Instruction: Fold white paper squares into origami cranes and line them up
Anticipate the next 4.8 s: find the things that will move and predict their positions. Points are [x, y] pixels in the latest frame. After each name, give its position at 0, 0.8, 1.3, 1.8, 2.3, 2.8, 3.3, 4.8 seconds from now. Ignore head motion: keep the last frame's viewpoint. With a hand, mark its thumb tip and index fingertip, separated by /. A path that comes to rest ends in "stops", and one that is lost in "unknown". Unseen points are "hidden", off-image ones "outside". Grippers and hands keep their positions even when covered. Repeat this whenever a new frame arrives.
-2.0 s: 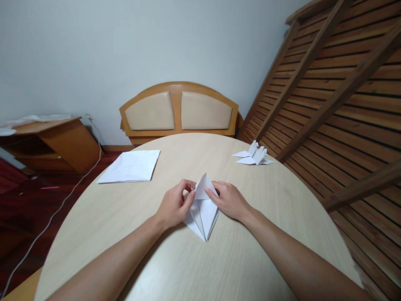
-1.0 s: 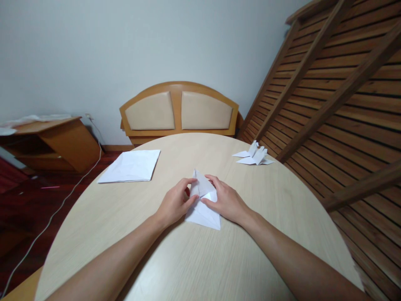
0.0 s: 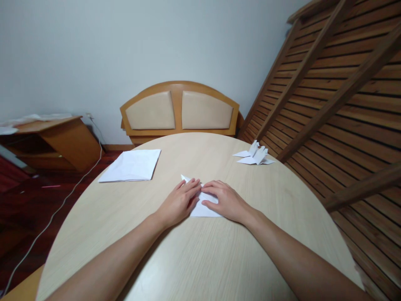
partly folded white origami paper: [201, 201] [200, 196] [197, 193] [199, 188] [201, 186] [203, 189] [207, 191] [201, 190]
left hand: [197, 198]/[204, 187] [188, 189]/[182, 174] [195, 195]/[198, 185] [196, 196]/[199, 186] [194, 189]/[193, 191] [192, 186]/[189, 182] [199, 199]/[206, 189] [195, 200]/[201, 187]
right hand: [203, 202]/[199, 193] [198, 218]/[196, 189] [202, 211]/[195, 195] [204, 197]/[201, 199] [209, 186]/[207, 186] [213, 179]/[210, 177] [215, 180]/[213, 173] [203, 209]/[200, 185]

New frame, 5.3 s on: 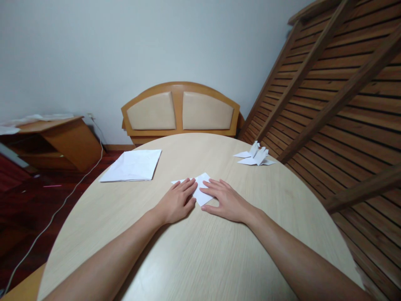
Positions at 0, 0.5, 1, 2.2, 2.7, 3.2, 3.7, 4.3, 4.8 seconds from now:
partly folded white origami paper: [199, 190] [200, 190] [201, 191] [201, 190] [201, 191] [201, 191] [200, 187] [197, 181] [197, 179]
left hand: [195, 199]/[199, 184] [194, 201]/[200, 187] [193, 202]/[201, 190] [198, 204]/[202, 200] [198, 205]/[200, 203] [198, 206]/[200, 203] [195, 193]/[194, 197] [193, 199]/[200, 194] [195, 197]/[197, 189]
right hand: [202, 209]/[198, 189] [202, 212]/[199, 191] [202, 210]/[199, 196] [205, 212]/[202, 198] [205, 210]/[201, 202] [203, 206]/[201, 204] [209, 192]/[202, 186] [204, 201]/[197, 191] [213, 190]/[211, 189]

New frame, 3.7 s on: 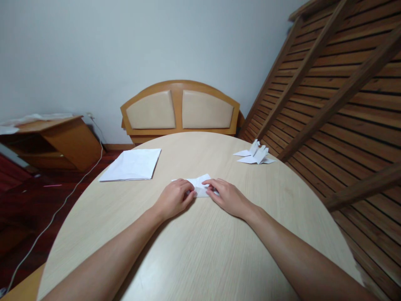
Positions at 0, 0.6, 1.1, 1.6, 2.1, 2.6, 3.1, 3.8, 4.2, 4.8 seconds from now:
partly folded white origami paper: [199, 186] [196, 180] [196, 178] [198, 184] [200, 185] [201, 186] [203, 189] [204, 189] stops
left hand: [195, 192]/[194, 196] [192, 198]/[200, 193] [195, 196]/[196, 188] [196, 199]/[199, 190] [198, 207]/[199, 191] [196, 208]/[204, 194] [197, 213]/[205, 195] [200, 213]/[210, 194] [199, 212]/[209, 194] [201, 211]/[209, 198]
right hand: [208, 191]/[202, 185] [203, 200]/[197, 190] [212, 189]/[211, 188] [205, 199]/[204, 203] [215, 182]/[208, 179] [214, 190]/[206, 190] [208, 192]/[208, 186] [206, 199]/[202, 183] [203, 209]/[203, 180] [209, 186]/[206, 184]

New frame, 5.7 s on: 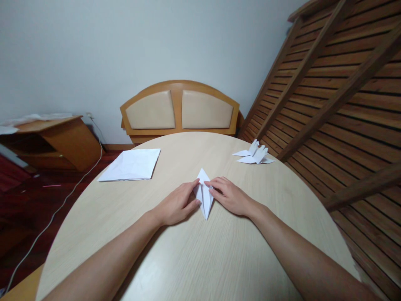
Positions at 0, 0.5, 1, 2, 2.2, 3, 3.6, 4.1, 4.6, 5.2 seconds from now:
partly folded white origami paper: [204, 193] [205, 194] [203, 194] [205, 200] [206, 201] [203, 199] [201, 202] [201, 196] [198, 189] [198, 190]
left hand: [199, 202]/[202, 181] [195, 195]/[197, 179] [194, 194]/[197, 189] [194, 187]/[194, 189] [196, 189]/[197, 189] [192, 190]/[193, 181] [192, 192]/[189, 181] [195, 196]/[200, 185] [191, 193]/[192, 180] [195, 197]/[196, 182]
right hand: [209, 190]/[202, 186] [216, 194]/[214, 194] [215, 187]/[216, 189] [209, 186]/[211, 193] [208, 187]/[212, 194] [204, 194]/[206, 184] [201, 216]/[200, 194] [205, 200]/[201, 188] [205, 201]/[198, 191] [205, 202]/[199, 191]

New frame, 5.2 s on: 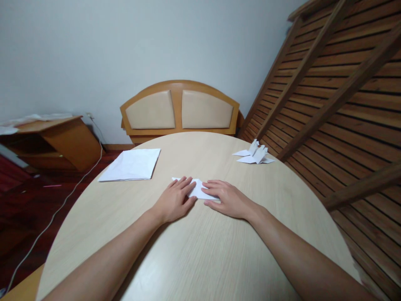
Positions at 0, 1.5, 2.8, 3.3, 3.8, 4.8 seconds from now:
partly folded white origami paper: [199, 190] [202, 190] [202, 182] [203, 181] [207, 189] [205, 185]
left hand: [195, 197]/[196, 182] [195, 195]/[198, 193] [198, 200]/[199, 185] [202, 208]/[207, 191] [204, 216]/[213, 202] [202, 211]/[211, 197]
right hand: [205, 202]/[199, 191] [208, 190]/[209, 191] [201, 207]/[204, 180] [204, 200]/[212, 179] [211, 185]/[206, 182] [207, 192]/[200, 184]

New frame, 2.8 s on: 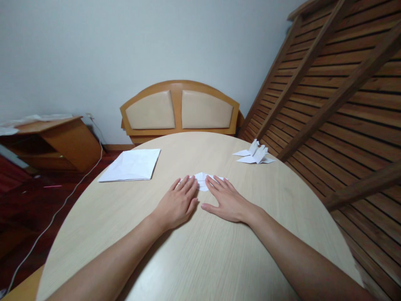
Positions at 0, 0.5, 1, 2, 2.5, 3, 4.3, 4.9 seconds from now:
partly folded white origami paper: [202, 181] [203, 181] [207, 189] [204, 185] [202, 188] stops
left hand: [197, 200]/[199, 184] [202, 208]/[207, 190] [204, 216]/[213, 201] [201, 211]/[211, 197] [201, 204]/[202, 185] [199, 204]/[205, 187] [194, 199]/[201, 188] [195, 200]/[200, 187]
right hand: [201, 207]/[204, 180] [204, 200]/[212, 179] [211, 185]/[206, 182] [207, 192]/[200, 184] [204, 205]/[199, 184] [205, 202]/[202, 184] [211, 192]/[202, 186] [210, 187]/[205, 188]

